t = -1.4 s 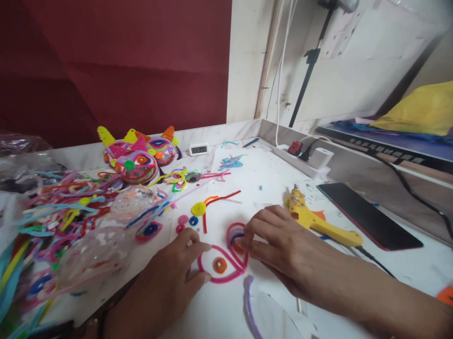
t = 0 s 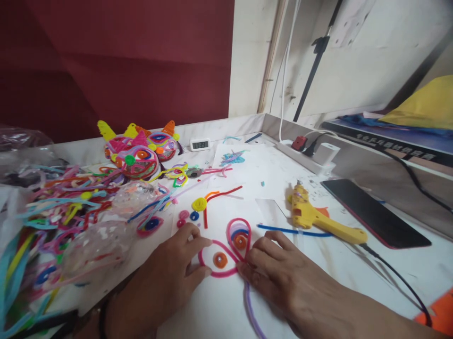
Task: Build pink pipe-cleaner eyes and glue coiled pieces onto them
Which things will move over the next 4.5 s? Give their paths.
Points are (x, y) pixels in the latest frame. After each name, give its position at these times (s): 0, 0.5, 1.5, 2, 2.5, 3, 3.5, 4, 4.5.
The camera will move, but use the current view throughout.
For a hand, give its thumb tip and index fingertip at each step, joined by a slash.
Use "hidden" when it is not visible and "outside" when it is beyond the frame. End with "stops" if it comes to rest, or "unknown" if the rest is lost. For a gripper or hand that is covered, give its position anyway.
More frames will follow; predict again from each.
left hand: (204, 264)/(215, 250) (206, 264)/(216, 251) (202, 265)/(218, 253) (202, 268)/(216, 253) (200, 267)/(217, 250) (200, 262)/(214, 255) (204, 256)/(212, 261) (205, 255)/(214, 260) (203, 258)/(216, 263)
right hand: (251, 278)/(242, 279) (253, 282)/(242, 277) (251, 280)/(240, 276) (251, 279)/(238, 274) (251, 276)/(240, 278) (251, 279)/(243, 277) (250, 280)/(246, 278) (276, 278)/(254, 265) (339, 232)/(311, 217)

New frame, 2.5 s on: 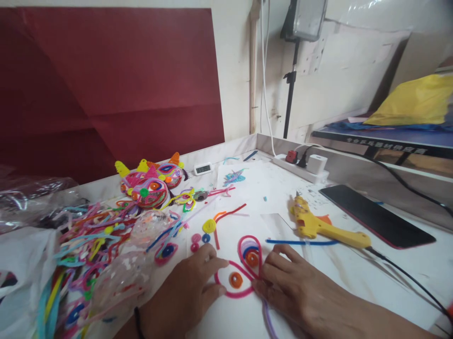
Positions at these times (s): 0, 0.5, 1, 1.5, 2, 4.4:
yellow hot glue gun: (320, 227) (320, 227) (320, 227) (320, 227) (315, 224) outside
left hand: (219, 289)/(232, 270) (218, 283)/(231, 275) (221, 278)/(229, 282) (222, 276)/(231, 281) (220, 279)/(233, 283) (222, 285)/(240, 270)
right hand: (267, 291)/(258, 295) (268, 295)/(261, 295) (268, 297)/(264, 296) (290, 291)/(268, 279) (346, 239)/(317, 227) outside

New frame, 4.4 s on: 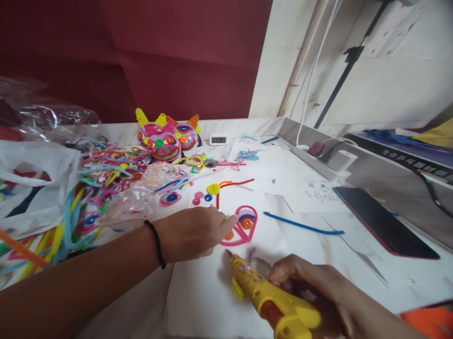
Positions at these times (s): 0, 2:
right hand: outside/(274, 289) (284, 327)/(285, 295)

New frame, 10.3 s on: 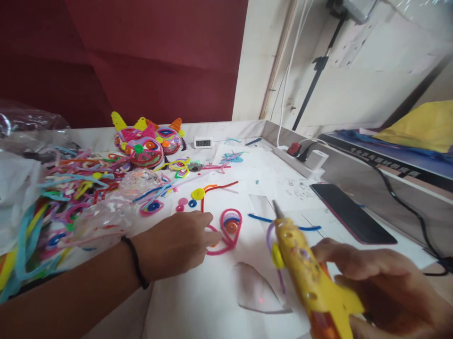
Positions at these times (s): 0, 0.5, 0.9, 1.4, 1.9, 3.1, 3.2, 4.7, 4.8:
left hand: (201, 245)/(206, 251) (202, 245)/(206, 251) (201, 246)/(206, 253) (201, 246)/(206, 252) (201, 246)/(207, 251) (199, 248)/(213, 246) (199, 249)/(214, 246) (197, 248)/(223, 225) (196, 248)/(223, 223)

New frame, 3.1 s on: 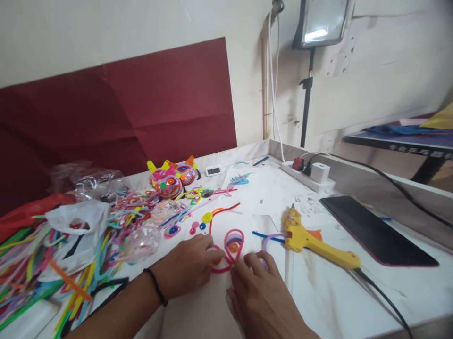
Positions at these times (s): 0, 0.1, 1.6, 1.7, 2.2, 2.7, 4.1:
left hand: (206, 264)/(219, 264) (206, 265)/(219, 263) (205, 265)/(226, 245) (205, 265)/(225, 242) (204, 265)/(224, 246) (204, 265)/(223, 245) (203, 261)/(221, 242)
right hand: (225, 286)/(230, 279) (225, 286)/(229, 277) (226, 284)/(233, 276) (226, 284)/(232, 274) (229, 280)/(231, 273) (229, 279)/(230, 266) (261, 291)/(262, 276)

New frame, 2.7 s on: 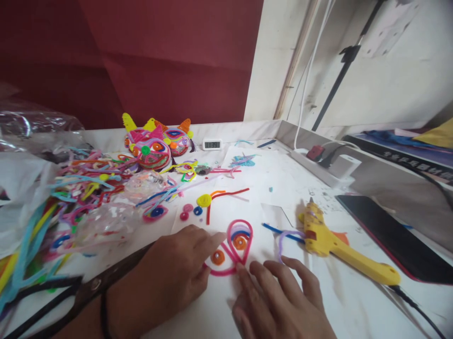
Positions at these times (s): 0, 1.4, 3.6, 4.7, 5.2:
pink pipe-cleaner loop: (219, 258) (217, 254) (228, 263) stops
white paper sheet: (217, 281) (217, 281) (217, 281) (212, 254) (220, 254)
right hand: (240, 293)/(237, 270) (285, 313)/(285, 291) unknown

